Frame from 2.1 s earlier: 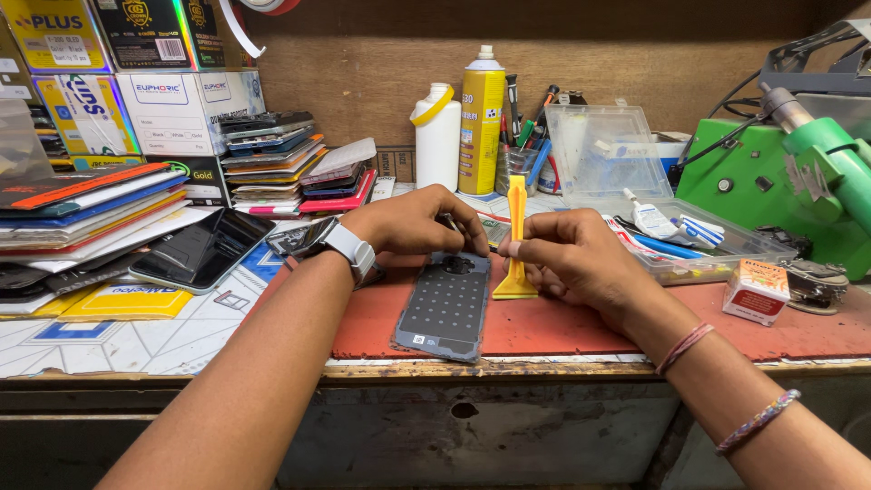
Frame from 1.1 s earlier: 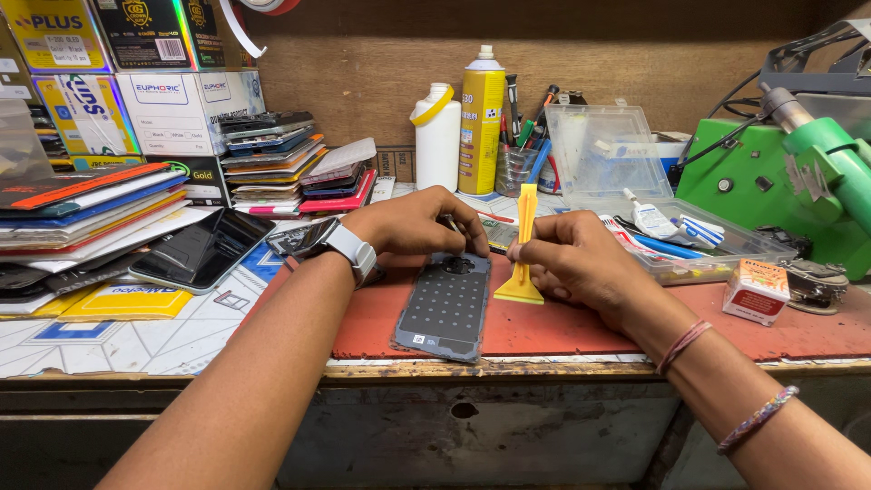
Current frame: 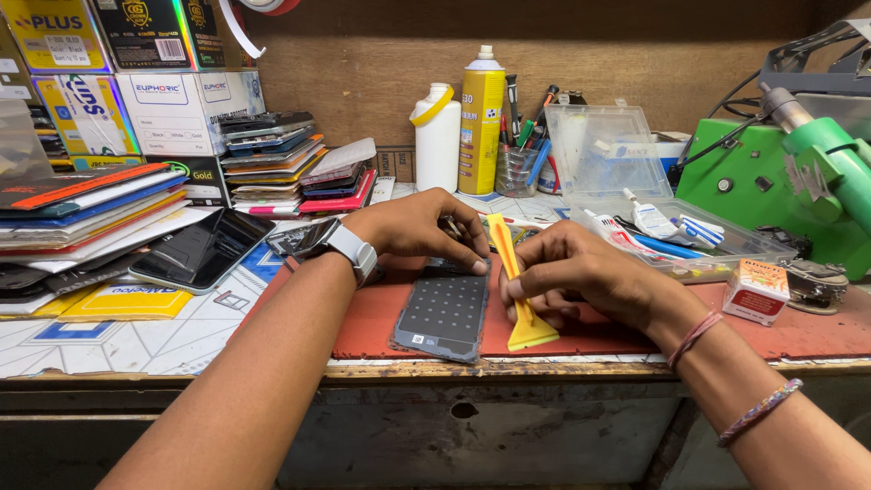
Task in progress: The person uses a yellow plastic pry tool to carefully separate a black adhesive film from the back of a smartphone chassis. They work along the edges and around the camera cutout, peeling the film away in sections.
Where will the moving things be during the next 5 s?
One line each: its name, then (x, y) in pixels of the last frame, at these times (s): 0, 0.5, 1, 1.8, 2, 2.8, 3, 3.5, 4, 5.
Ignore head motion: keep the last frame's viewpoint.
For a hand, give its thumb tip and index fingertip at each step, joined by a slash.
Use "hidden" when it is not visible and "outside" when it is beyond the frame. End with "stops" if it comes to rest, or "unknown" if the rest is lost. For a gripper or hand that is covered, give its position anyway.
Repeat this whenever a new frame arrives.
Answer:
yellow plastic pry tool: (514, 282) (533, 266) (523, 271) (535, 222) (535, 224) (533, 207) (532, 206) (521, 210) (517, 222) (524, 224)
left hand: (477, 274)/(479, 260) (478, 273)/(479, 259) (477, 273)/(479, 259) (481, 271)/(489, 254) (483, 265)/(482, 253) (482, 251)/(489, 246) (484, 253)/(489, 248) (483, 249)/(488, 246) (485, 211)/(494, 183) (484, 220)/(481, 224)
right hand: (517, 293)/(510, 301) (531, 266)/(529, 280) (520, 272)/(518, 288) (531, 227)/(521, 231) (528, 228)/(522, 233) (523, 244)/(518, 220) (522, 244)/(519, 225) (524, 244)/(514, 239) (540, 242)/(515, 238) (537, 210)/(522, 217)

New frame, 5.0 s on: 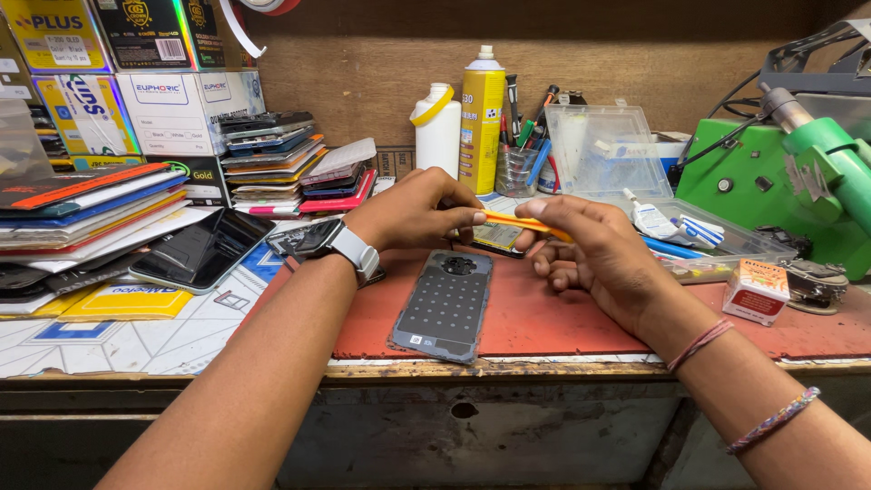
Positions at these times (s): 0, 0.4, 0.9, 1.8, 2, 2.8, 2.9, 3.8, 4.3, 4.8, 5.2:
yellow plastic pry tool: (524, 223) (528, 207) (530, 208) (532, 212) (533, 214) (537, 217) (537, 217) (549, 233) (532, 252) (523, 234) (524, 226)
left hand: (484, 219)/(481, 224) (488, 219)/(471, 237) (493, 218)/(473, 239) (498, 220)/(465, 245) (497, 221)/(465, 246) (481, 241)/(487, 241) (480, 243)/(489, 242) (481, 243)/(490, 240) (489, 236)/(491, 226) (484, 208)/(473, 232) (483, 195)/(467, 216)
right hand: (537, 209)/(522, 216) (534, 215)/(520, 199) (542, 215)/(533, 220) (544, 213)/(537, 224) (546, 209)/(538, 223) (555, 207)/(550, 207) (554, 206)/(550, 207) (545, 209)/(539, 220) (517, 234)/(515, 254) (526, 235)/(520, 231) (529, 230)/(525, 232)

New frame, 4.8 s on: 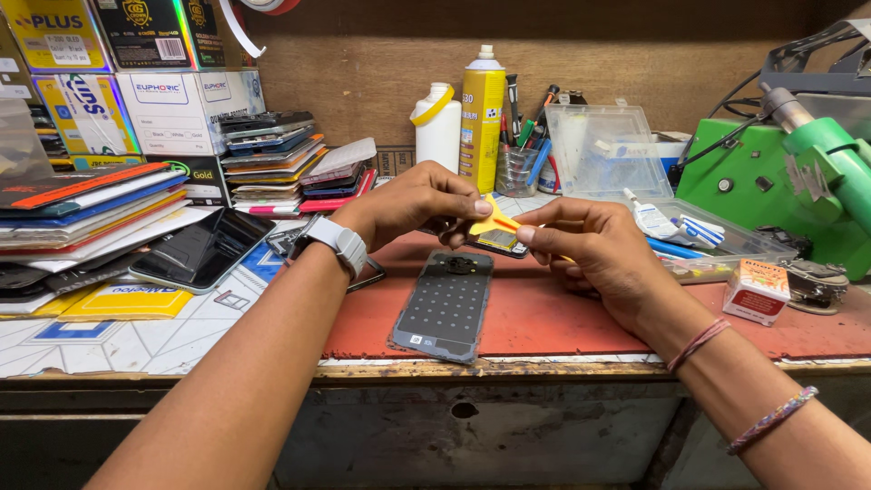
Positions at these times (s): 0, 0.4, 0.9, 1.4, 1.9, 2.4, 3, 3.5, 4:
yellow plastic pry tool: (524, 234) (525, 226) (529, 223) (543, 219) (544, 214) (502, 219) (520, 220) stops
left hand: (485, 208)/(474, 232) (483, 195)/(468, 216) (488, 200)/(468, 225) (470, 205)/(463, 216) (465, 275)/(469, 259) (467, 271)/(477, 254) (469, 273)/(487, 256) stops
right hand: (527, 234)/(521, 231) (530, 230)/(526, 232) (530, 225)/(527, 219) (550, 219)/(536, 213) (544, 211)/(537, 222) (490, 240)/(496, 231) (503, 253)/(506, 247) stops

